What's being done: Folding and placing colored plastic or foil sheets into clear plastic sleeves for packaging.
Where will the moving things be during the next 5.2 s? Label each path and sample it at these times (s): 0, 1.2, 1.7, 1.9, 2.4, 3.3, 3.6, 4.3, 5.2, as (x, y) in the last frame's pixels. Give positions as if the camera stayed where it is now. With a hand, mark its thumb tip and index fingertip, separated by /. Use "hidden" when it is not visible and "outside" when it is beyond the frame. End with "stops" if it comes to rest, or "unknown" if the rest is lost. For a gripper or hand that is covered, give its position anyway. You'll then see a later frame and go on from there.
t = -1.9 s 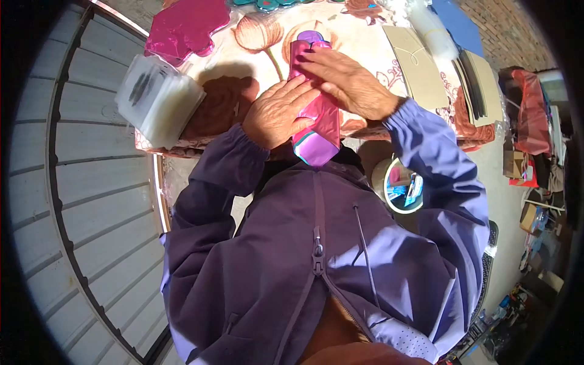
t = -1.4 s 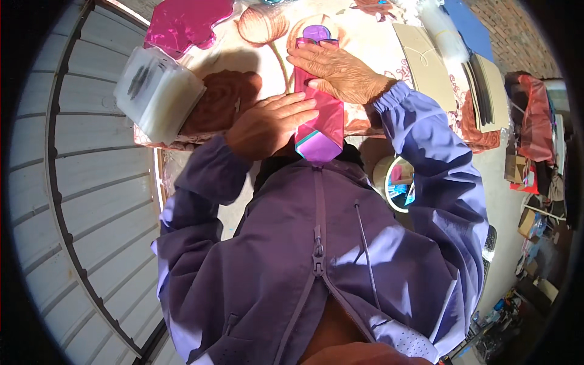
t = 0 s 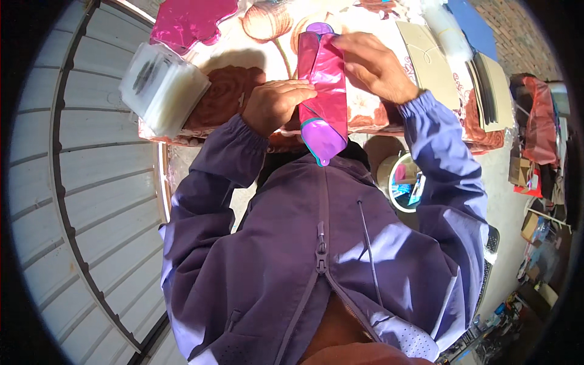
folded magenta foil sheet bundle: (322, 91) (325, 81) (327, 59) (326, 52) (318, 50) (330, 50) (340, 44) (339, 19) (332, 25)
left hand: (304, 103)/(312, 92) (316, 103)/(316, 85) (308, 78)/(304, 71) (306, 73)/(298, 67) (308, 57)/(288, 50) (321, 25)/(320, 24) (325, 17)/(321, 16) (311, 6)/(317, 21) (300, 5)/(320, 8)
right hand: (347, 71)/(333, 47) (351, 99)/(343, 88) (341, 85)/(348, 88) (341, 79)/(348, 81) (341, 73)/(349, 74) (344, 41)/(340, 42) (359, 31)/(345, 30) (333, 60)/(330, 63) (364, 56)/(363, 51)

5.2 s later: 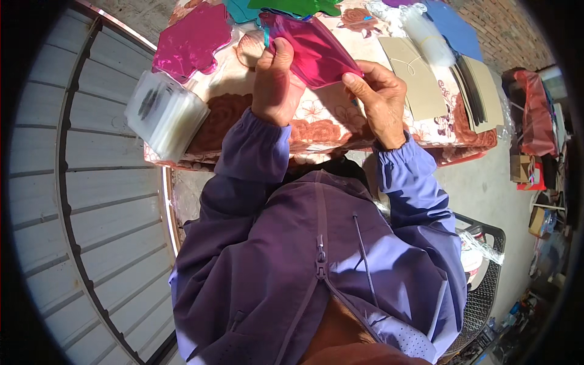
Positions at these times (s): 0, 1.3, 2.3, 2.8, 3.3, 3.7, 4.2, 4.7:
folded magenta foil sheet bundle: (312, 51) (350, 62) (360, 70) (322, 104) (324, 111) (324, 106) (325, 101) (325, 100)
left hand: (282, 35)/(300, 36) (336, 76)/(325, 59) (328, 78)/(327, 65) (302, 119)/(309, 111) (306, 138)/(311, 125) (304, 130)/(308, 121) (309, 112)/(307, 113) (304, 110)/(312, 90)
right hand: (344, 76)/(343, 71) (368, 53)/(362, 51) (374, 74)/(370, 68) (348, 120)/(336, 103) (350, 139)/(340, 123) (349, 128)/(346, 121) (349, 115)/(349, 114) (343, 113)/(346, 103)

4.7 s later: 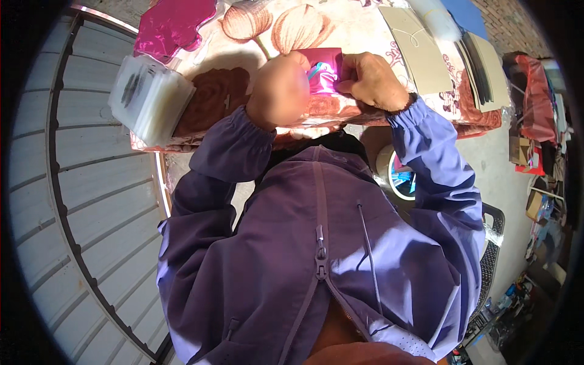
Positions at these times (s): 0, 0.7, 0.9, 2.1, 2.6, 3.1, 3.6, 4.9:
folded magenta foil sheet bundle: (322, 71) (339, 74) (337, 74) (319, 71) (316, 70) (315, 70) (314, 70) (323, 69)
left hand: (299, 82)/(307, 60) (335, 70)/(344, 44) (336, 72)/(343, 43) (301, 99)/(298, 81) (301, 84)/(292, 83) (300, 85)/(291, 83) (299, 85)/(299, 68) (312, 78)/(317, 42)
right hand: (341, 84)/(345, 74) (343, 86)/(348, 75) (345, 84)/(351, 71) (345, 87)/(342, 62) (344, 89)/(348, 67) (337, 91)/(349, 81) (343, 82)/(347, 77) (338, 91)/(343, 80)

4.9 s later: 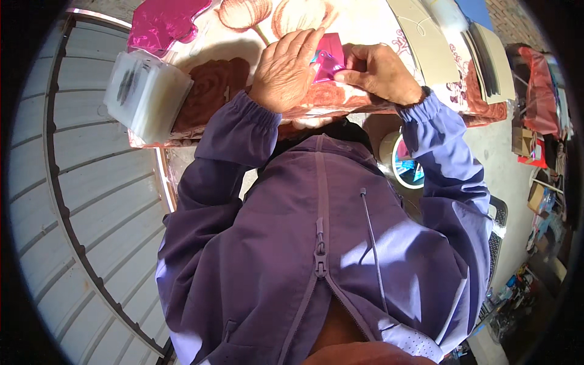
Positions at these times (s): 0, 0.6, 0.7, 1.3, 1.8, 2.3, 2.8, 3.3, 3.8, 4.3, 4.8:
folded magenta foil sheet bundle: (327, 57) (329, 57) (328, 58) (328, 58) (326, 75) (323, 78) (332, 78) (314, 61) (308, 76) (305, 77) (290, 79)
tan cardboard backing card with blue barcode flap: (424, 40) (424, 40) (424, 40) (424, 40) (424, 40) (424, 40) (424, 40) (424, 40) (420, 37) (418, 36) (345, 36)
left hand: (315, 66)/(320, 30) (314, 66)/(323, 31) (313, 66)/(322, 31) (314, 66)/(323, 32) (312, 88)/(320, 52) (318, 90)/(329, 69) (319, 66)/(318, 60) (303, 39)/(305, 38) (303, 50)/(304, 47) (300, 51)/(301, 47) (282, 49)/(281, 44)
right hand: (342, 80)/(348, 68) (341, 74)/(343, 50) (342, 72)/(342, 48) (346, 81)/(349, 59) (340, 111)/(329, 90) (341, 108)/(337, 92) (358, 70)/(347, 54) (422, 92)/(428, 71) (440, 85)/(442, 68) (424, 89)/(424, 75) (339, 78)/(335, 69)

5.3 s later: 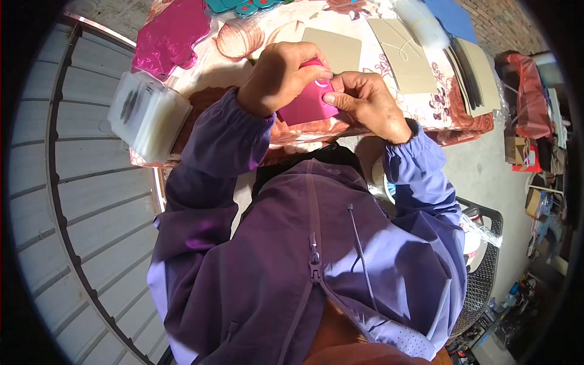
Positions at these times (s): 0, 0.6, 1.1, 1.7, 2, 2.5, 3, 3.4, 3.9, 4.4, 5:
folded magenta foil sheet bundle: (308, 99) (343, 36) (326, 52) (328, 68) (324, 73) (339, 84) (340, 86) (340, 87) (341, 86) (345, 89) (350, 91)
tan cardboard backing card with blue barcode flap: (335, 55) (335, 55) (335, 55) (335, 55) (335, 55) (335, 55) (323, 103) (324, 101) (324, 100) (353, 107) (339, 109)
left hand: (325, 75)/(321, 69) (330, 63)/(330, 65) (316, 69)/(310, 78) (309, 81)/(298, 72) (312, 79)/(302, 50) (339, 89)/(353, 58) stops
right hand: (325, 94)/(326, 99) (351, 56)/(347, 59) (354, 70)/(348, 73) (345, 92)/(345, 96) (343, 94)/(344, 95) (345, 116)/(352, 106) (347, 122)/(352, 104) (353, 118)/(351, 106) (354, 122)/(348, 107) (378, 130)/(370, 112) (376, 123)/(369, 110)

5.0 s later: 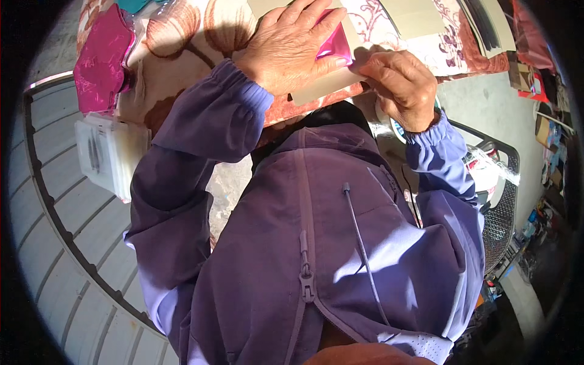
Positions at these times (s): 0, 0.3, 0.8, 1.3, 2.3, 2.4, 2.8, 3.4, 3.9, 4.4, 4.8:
folded magenta foil sheet bundle: (334, 46) (333, 47) (337, 46) (335, 52) (325, 42) (327, 41) (325, 37) (310, 36) (313, 36) (309, 36) (299, 49)
tan cardboard backing card with blue barcode flap: (324, 78) (322, 77) (330, 81) (303, 20) (299, 6) (299, 4) outside (307, 0) (307, 6) (301, 11) (290, 27)
left hand: (337, 61)/(335, 7) (340, 62)/(336, 8) (342, 59)/(342, 10) (326, 59)/(344, 22) (315, 74)/(341, 24) (313, 73)/(339, 20) (310, 64)/(330, 13) (307, 61)/(300, 8) (306, 61)/(301, 12) (303, 57)/(301, 8) (232, 101)/(245, 88)
right hand: (377, 81)/(365, 67) (367, 86)/(357, 71) (366, 85)/(359, 65) (365, 79)/(355, 63) (347, 55)/(362, 53) (348, 56)/(364, 50) (350, 46)/(367, 34) (328, 107)/(325, 40) (366, 86)/(355, 64) (349, 73)/(328, 55) (336, 92)/(318, 73)

